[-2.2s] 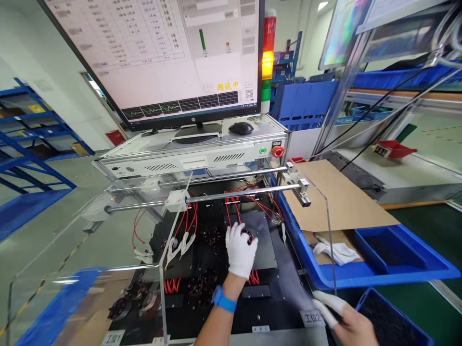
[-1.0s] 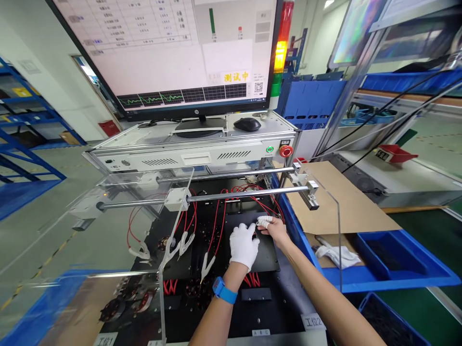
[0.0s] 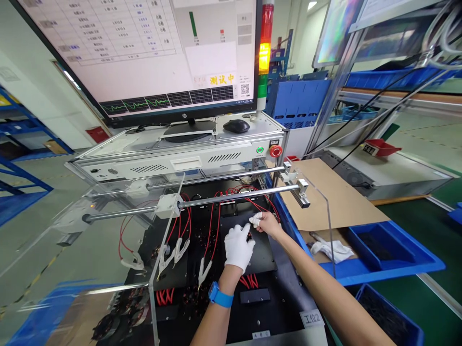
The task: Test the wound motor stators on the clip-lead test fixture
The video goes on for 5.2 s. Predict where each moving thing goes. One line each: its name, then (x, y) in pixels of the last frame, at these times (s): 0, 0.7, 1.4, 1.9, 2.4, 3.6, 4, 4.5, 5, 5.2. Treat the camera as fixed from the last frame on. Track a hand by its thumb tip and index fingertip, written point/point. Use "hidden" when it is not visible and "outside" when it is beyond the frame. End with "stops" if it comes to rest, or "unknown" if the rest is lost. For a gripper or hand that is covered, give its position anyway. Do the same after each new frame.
white test clip with red leads: (280, 230) (280, 230) (280, 230) (280, 230) (280, 230) (280, 230) (280, 230) (280, 230) (276, 215) (270, 223)
left hand: (252, 242)/(249, 225) (251, 241)/(249, 226) (251, 242)/(238, 217) (250, 241)/(237, 218) (251, 239)/(235, 220) (242, 250)/(243, 238) (236, 263)/(239, 253) (245, 254)/(246, 248) (227, 252)/(229, 247) (239, 248)/(243, 242)
right hand: (247, 220)/(254, 224) (256, 218)/(255, 220) (247, 227)/(248, 230) (247, 232)/(247, 234) (250, 225)/(249, 229) (247, 232)/(244, 233) (250, 246)/(253, 254) (266, 240)/(265, 237) (273, 220)/(272, 211) (271, 228)/(267, 220)

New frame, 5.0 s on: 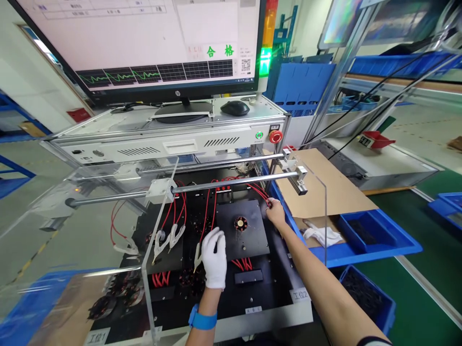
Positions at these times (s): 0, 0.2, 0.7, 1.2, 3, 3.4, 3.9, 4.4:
white test clip with red leads: (198, 256) (198, 256) (198, 256) (198, 256) (198, 256) (200, 251) (217, 235) (219, 232)
white test clip with red leads: (271, 204) (265, 211) (266, 221) (253, 219) (250, 227) stops
left hand: (222, 238)/(224, 233) (234, 234)/(238, 228) (253, 238)/(255, 236) (253, 236)/(253, 235) (240, 242)/(242, 230) (210, 251)/(209, 244) (212, 223)/(205, 223) (212, 223)/(207, 223)
right hand: (268, 208)/(267, 199) (266, 216)/(262, 208) (261, 220)/(260, 212) (248, 207)/(251, 208) (264, 203)/(266, 199) (239, 237)/(236, 242) (233, 239)/(233, 240) (233, 238)/(233, 240)

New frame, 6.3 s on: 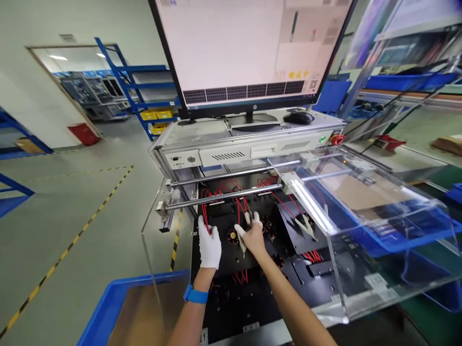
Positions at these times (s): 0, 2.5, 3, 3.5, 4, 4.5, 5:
wound motor stator: hidden hidden (217, 253) (237, 237) stops
white test clip with red leads: (208, 231) hidden hidden (201, 260) stops
white test clip with red leads: (248, 221) (270, 236) stops
white test clip with red leads: (256, 219) (273, 234) stops
right hand: (239, 228)/(256, 215) (432, 272)/(428, 269) unknown

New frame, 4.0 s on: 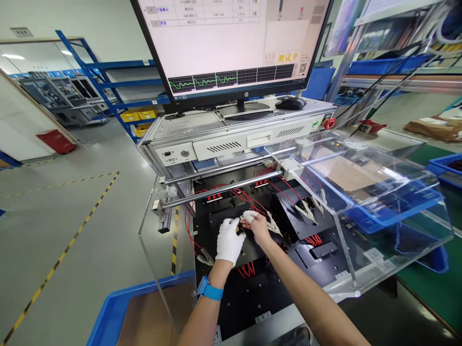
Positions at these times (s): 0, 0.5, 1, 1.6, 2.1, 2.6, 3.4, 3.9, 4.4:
white test clip with red leads: (271, 227) (271, 227) (271, 227) (271, 227) (271, 227) (271, 227) (265, 212) (249, 225) hidden
left hand: (242, 234)/(239, 219) (242, 234)/(239, 219) (242, 234)/(239, 218) (242, 234)/(238, 218) (240, 234)/(227, 212) (240, 233)/(226, 215) (232, 239)/(236, 233) (241, 240)/(245, 239) (242, 239)/(245, 236)
right hand: (244, 214)/(245, 214) (243, 214)/(242, 215) (242, 215)/(242, 220) (248, 220)/(243, 221) (238, 220)/(237, 225) (237, 225)/(236, 227) (261, 220)/(263, 202) (241, 214)/(244, 208) unknown

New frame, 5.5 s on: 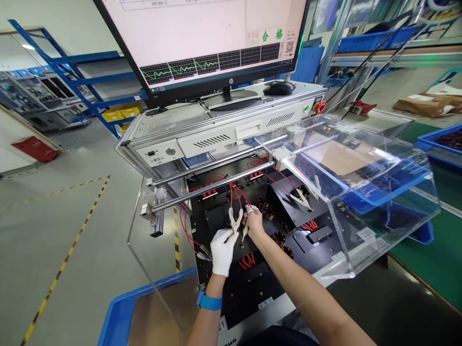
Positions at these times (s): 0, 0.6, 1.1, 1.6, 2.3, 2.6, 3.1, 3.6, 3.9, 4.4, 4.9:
wound motor stator: hidden hidden hidden hidden hidden hidden hidden hidden hidden (298, 248) (310, 229)
clear acrylic sliding cover: (355, 185) (355, 185) (355, 185) (355, 185) (355, 185) (345, 188) (233, 216) stops
white test clip with red leads: (302, 200) (302, 200) (302, 200) (302, 200) (302, 200) (302, 200) (302, 200) (296, 194) (288, 203) (283, 223) (283, 223)
white test clip with red leads: hidden hidden hidden (312, 190) (312, 190) (312, 190) (312, 190) (311, 192) (317, 179) stops
white test clip with red leads: (204, 254) (204, 254) (202, 251) (215, 254) (213, 241) (214, 241) (214, 241) (214, 241) (214, 241) hidden hidden
white test clip with red leads: (247, 221) (249, 217) (255, 210) (248, 218) stops
left hand: (236, 233)/(236, 232) (236, 233)/(237, 232) (222, 254)/(224, 249) (210, 247)/(209, 242) (204, 242)/(196, 237) (239, 251)/(229, 234) unknown
right hand: (246, 205)/(248, 208) (250, 202)/(251, 202) (253, 198)/(254, 197) (232, 237)/(227, 237) (268, 229)/(260, 221) (420, 165)/(419, 167) (311, 166)/(313, 166) (313, 181)/(312, 178) (309, 184)/(304, 180) unknown

